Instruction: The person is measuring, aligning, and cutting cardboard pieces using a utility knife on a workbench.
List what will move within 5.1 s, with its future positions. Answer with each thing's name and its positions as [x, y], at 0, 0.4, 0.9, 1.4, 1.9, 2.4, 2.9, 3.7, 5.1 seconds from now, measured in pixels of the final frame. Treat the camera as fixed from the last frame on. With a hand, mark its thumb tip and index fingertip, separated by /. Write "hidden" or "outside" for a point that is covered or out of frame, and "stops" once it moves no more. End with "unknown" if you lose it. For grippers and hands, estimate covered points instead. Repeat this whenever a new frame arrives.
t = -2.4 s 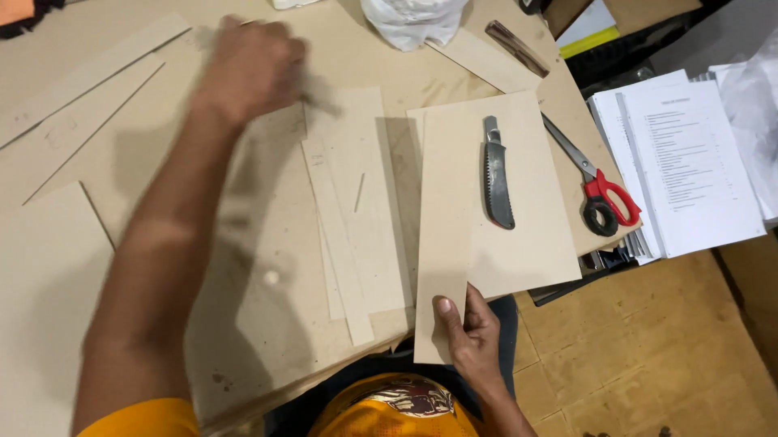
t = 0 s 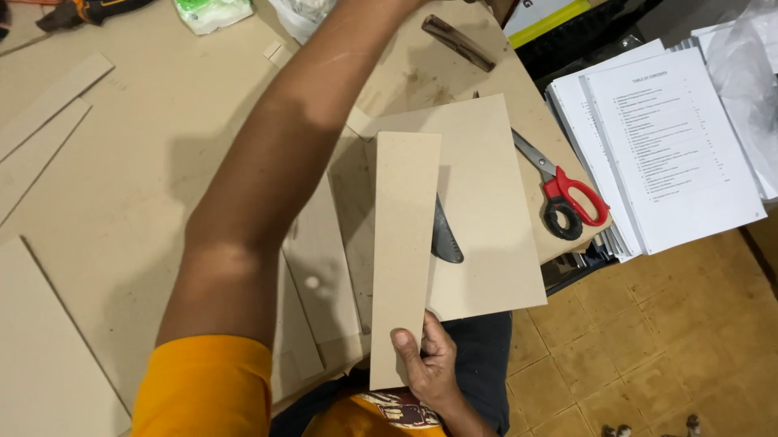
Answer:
wide cardboard strip: [404, 259] [412, 259] [402, 246] [371, 261] [452, 305] [342, 208] [299, 231] [368, 272] [176, 293]
bunch of short cardboard strips: hidden [497, 68] [435, 69] stops
rectangular cardboard backing piece: [325, 261] [325, 261] [325, 261] [325, 261] [325, 261] [325, 261] [325, 261] [180, 304] [172, 300]
long narrow cardboard strip: [300, 316] [300, 316] [300, 316] [300, 316] [300, 316] [300, 316] [170, 369] [158, 343] [174, 296]
right hand: [400, 335]/[398, 309] [403, 331]/[405, 305] [415, 318]/[410, 328] [406, 360]/[397, 326] [464, 384]/[470, 355] [383, 259]/[380, 248] [335, 274]/[328, 265] [406, 317]/[409, 293] [263, 329]/[255, 303]

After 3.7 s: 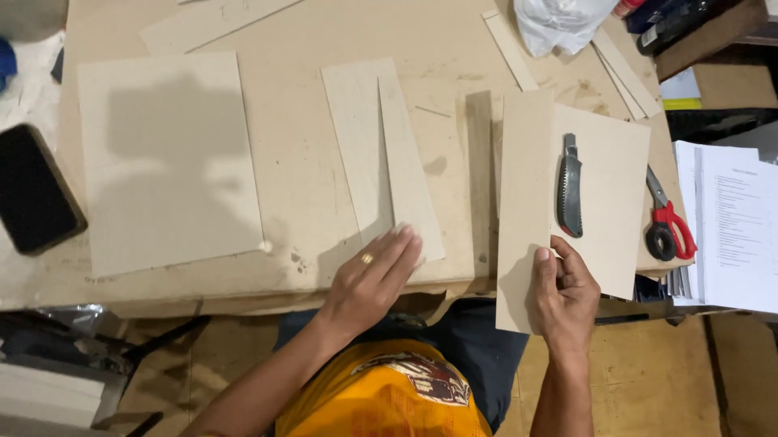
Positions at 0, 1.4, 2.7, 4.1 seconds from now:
wide cardboard strip: [525, 210] [387, 150] [388, 148] [396, 169]
narrow cardboard gauge strip with marked end: [511, 52] [511, 52] hidden [495, 215]
rectangular cardboard backing piece: [371, 164] [342, 166] stops
long narrow cardboard strip: [410, 168] [419, 181] stops
left hand: [417, 261]/[420, 245] [387, 228]/[363, 174] [392, 212]/[373, 162] [395, 219]/[381, 165]
right hand: [551, 254]/[552, 240] [440, 212]/[444, 188] unknown

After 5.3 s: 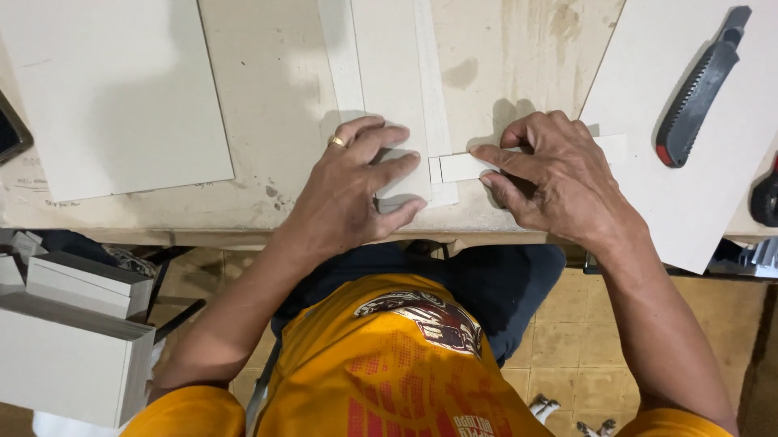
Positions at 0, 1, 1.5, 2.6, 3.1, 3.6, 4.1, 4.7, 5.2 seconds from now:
wide cardboard strip: [389, 85] [393, 84] [391, 81] [388, 61] [392, 56] [386, 45] [387, 49] stops
narrow cardboard gauge strip with marked end: [528, 159] [529, 159] [529, 161] outside outside outside outside stops
left hand: [420, 211]/[417, 160] [423, 205]/[414, 167] [422, 201]/[428, 166] [423, 187]/[422, 22] [421, 199]/[422, 33] [417, 189]/[418, 20] [421, 194]/[420, 25] stops
right hand: [488, 182]/[476, 152] [490, 183]/[477, 152] [484, 187]/[470, 153] outside outside outside outside outside outside

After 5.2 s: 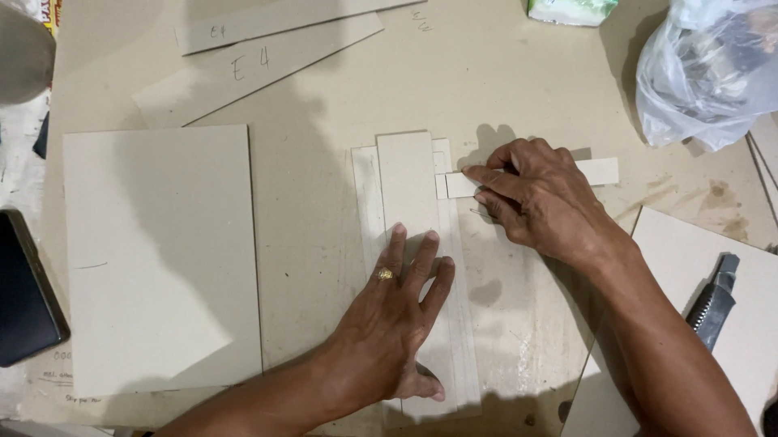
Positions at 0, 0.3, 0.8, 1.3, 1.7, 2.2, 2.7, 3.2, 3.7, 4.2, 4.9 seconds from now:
wide cardboard strip: [415, 269] [413, 266] [413, 267] [412, 259] [412, 284] [414, 283] [414, 281] [413, 280] [413, 284] stops
narrow cardboard gauge strip with marked end: [528, 178] [527, 179] [527, 179] [554, 271] [545, 388] stops
left hand: [438, 405]/[448, 267] [438, 406]/[447, 266] [439, 406]/[448, 266] [436, 393]/[443, 260] [439, 396]/[444, 263] [451, 400]/[443, 276] [457, 366]/[444, 265] [455, 364]/[443, 267] [455, 361]/[443, 273] [454, 361]/[442, 270] [445, 403]/[445, 269]
right hand: [482, 203]/[466, 173] [481, 201]/[465, 172] [481, 200]/[465, 173] [502, 284]/[496, 259] [503, 402]/[486, 370] [498, 399]/[480, 371] stops

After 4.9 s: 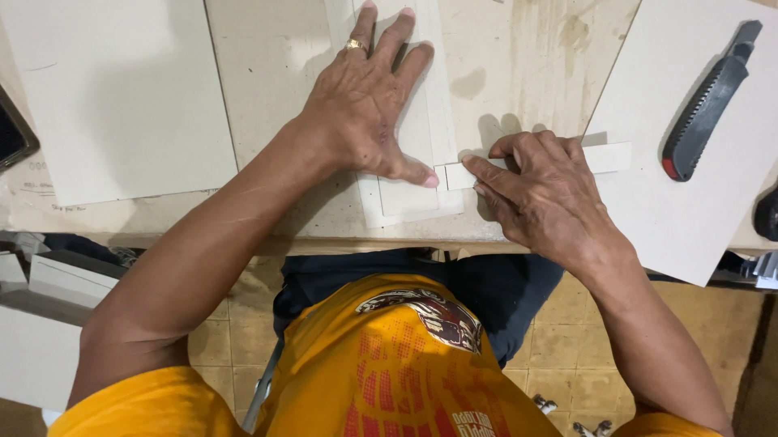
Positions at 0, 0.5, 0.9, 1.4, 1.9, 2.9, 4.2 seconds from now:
narrow cardboard gauge strip with marked end: [534, 166] [559, 146] outside outside outside outside outside
black utility knife: [709, 103] [709, 103] [709, 103] [709, 103] [709, 103] [717, 103] outside
left hand: [431, 192]/[429, 47] [432, 181]/[432, 33] [440, 188]/[420, 24] [444, 202]/outside [444, 207]/[425, 3] [416, 152]/outside [406, 156]/outside
right hand: [488, 195]/[465, 160] [500, 170]/[490, 135] outside outside outside [704, 113]/[752, 81] outside

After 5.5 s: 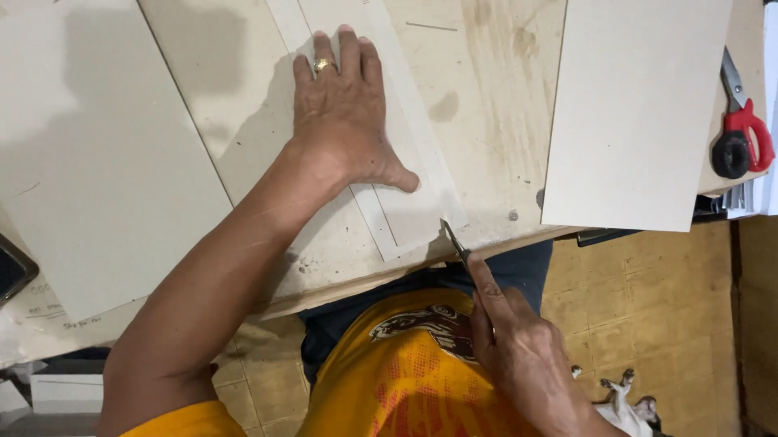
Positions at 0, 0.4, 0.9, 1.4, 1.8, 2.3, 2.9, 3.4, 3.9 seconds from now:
black utility knife: [468, 261] [480, 141] [381, 11] outside outside [443, 205] [501, 230] outside outside
right hand: [475, 308]/[477, 258] [479, 174]/[488, 121] [395, 47]/outside [385, 30]/outside [374, 33]/outside [457, 243]/[453, 187] [501, 275]/[503, 218] [392, 33]/outside [372, 22]/outside

